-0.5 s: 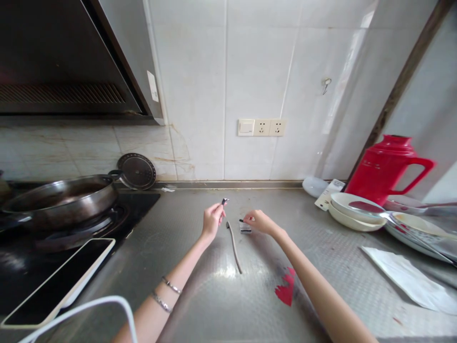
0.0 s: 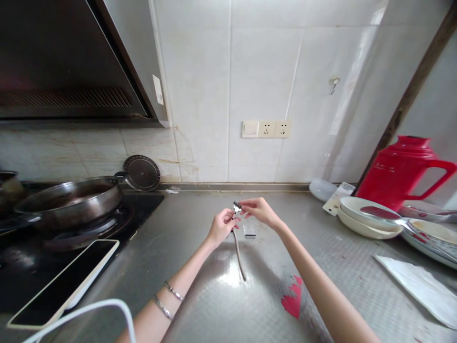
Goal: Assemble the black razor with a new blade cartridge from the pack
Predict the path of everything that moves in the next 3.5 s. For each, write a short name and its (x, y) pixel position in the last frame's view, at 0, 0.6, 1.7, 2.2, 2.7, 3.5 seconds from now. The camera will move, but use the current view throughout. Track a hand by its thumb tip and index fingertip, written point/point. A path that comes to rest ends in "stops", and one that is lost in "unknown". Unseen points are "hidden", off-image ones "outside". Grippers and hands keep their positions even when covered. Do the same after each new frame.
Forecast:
black razor handle: (234, 213) (233, 213) (231, 214) (231, 214) (227, 211) (225, 234)
razor blade cartridge: (237, 205) (233, 205) (233, 206) (232, 205) (233, 202) (222, 221)
left hand: (240, 220)/(236, 217) (241, 218)/(234, 217) (238, 217)/(233, 217) (238, 217)/(232, 217) (232, 210)/(232, 210) (214, 213)/(212, 218)
right hand: (242, 208)/(236, 206) (240, 206)/(233, 206) (240, 207)/(233, 209) (240, 206)/(231, 207) (242, 200)/(237, 200) (226, 243)/(229, 253)

